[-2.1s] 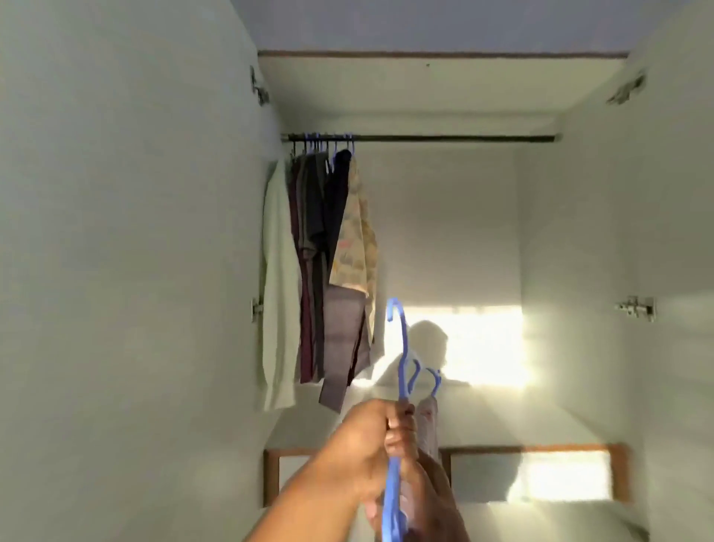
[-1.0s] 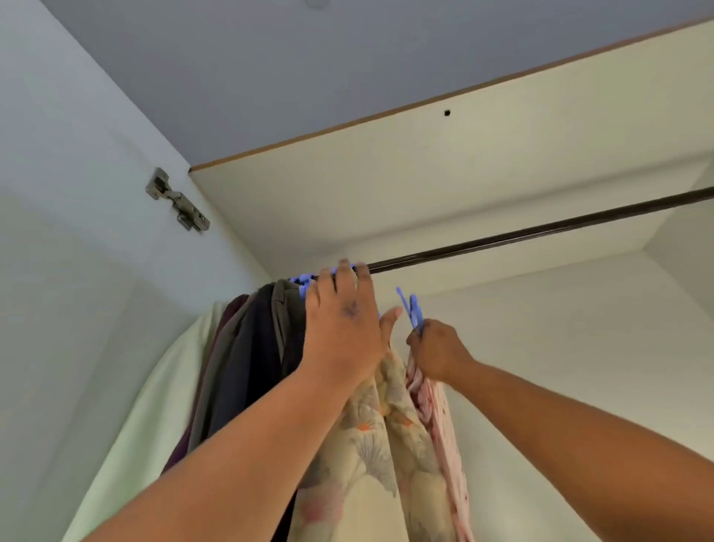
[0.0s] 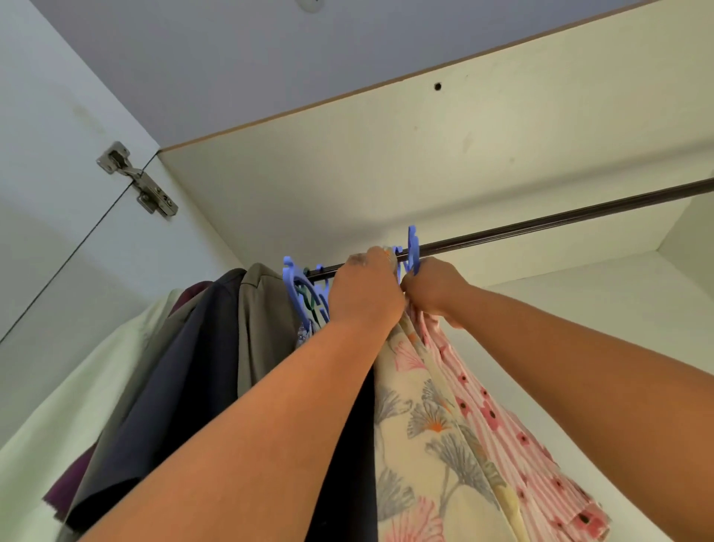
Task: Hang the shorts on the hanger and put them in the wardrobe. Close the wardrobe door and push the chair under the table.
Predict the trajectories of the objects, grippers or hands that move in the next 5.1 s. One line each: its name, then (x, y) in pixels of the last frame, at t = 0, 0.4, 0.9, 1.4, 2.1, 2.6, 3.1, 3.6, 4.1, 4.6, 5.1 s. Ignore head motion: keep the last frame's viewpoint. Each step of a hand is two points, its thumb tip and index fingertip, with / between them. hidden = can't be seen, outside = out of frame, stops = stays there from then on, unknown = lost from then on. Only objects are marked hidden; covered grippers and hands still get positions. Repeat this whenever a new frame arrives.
pink patterned shorts on a blue hanger: (485, 413) (490, 426) (475, 382) stops
left hand: (389, 269)/(381, 265) (402, 307)/(364, 244) (379, 491)/(316, 337) unknown
right hand: (410, 275)/(419, 282) (424, 297)/(439, 270) (432, 510)/(444, 387) unknown

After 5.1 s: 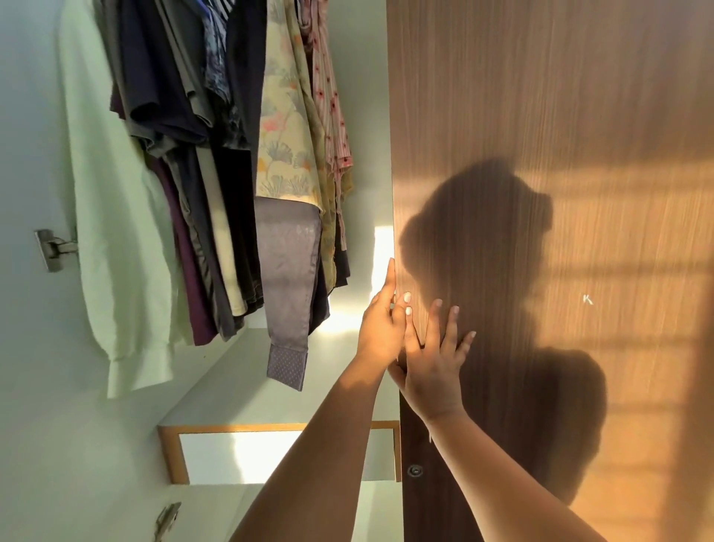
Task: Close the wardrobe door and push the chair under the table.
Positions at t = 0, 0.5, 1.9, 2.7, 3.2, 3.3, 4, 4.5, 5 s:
wooden wardrobe door with small white mark: (552, 274) (577, 299) (577, 299) (577, 299) (567, 329) (566, 326) (549, 333) (542, 322) (554, 354)
plain wooden wardrobe door: (45, 335) (45, 335) outside (246, 328) (246, 313) (245, 315) (243, 317) (241, 327) (241, 342)
left hand: (403, 294)/(390, 261) (339, 416)/(299, 364) unknown
right hand: (391, 355)/(413, 314) (371, 407)/(387, 373) unknown

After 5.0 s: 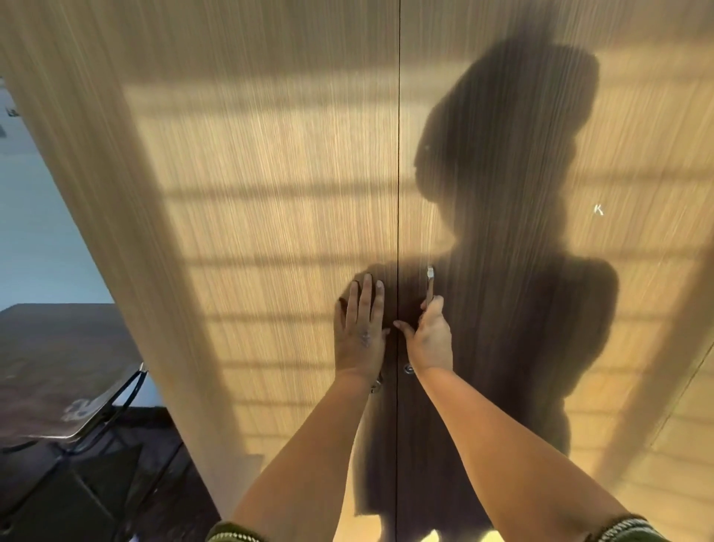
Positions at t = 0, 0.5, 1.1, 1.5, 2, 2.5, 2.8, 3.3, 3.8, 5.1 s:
wooden wardrobe door with small white mark: (552, 257) (541, 258) (391, 458) hidden hidden hidden hidden hidden hidden hidden
plain wooden wardrobe door: (251, 257) (256, 265) (284, 380) stops
left hand: (388, 339)/(375, 286) (382, 333)/(365, 286) outside/(29, 520) unknown
right hand: (399, 322)/(421, 311) (400, 337)/(436, 310) outside/(149, 469) unknown

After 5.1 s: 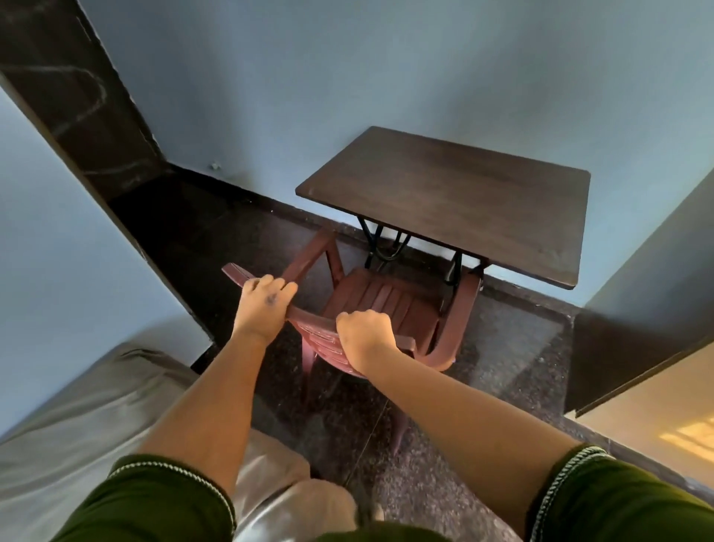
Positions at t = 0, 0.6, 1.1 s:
reddish-brown plastic chair: (368, 313) (353, 339) (347, 342)
left hand: (286, 310)/(292, 294) (271, 347)/(272, 363) (289, 377)/(277, 366)
right hand: (353, 330)/(348, 324) (327, 438)/(331, 392) (334, 415)/(335, 398)

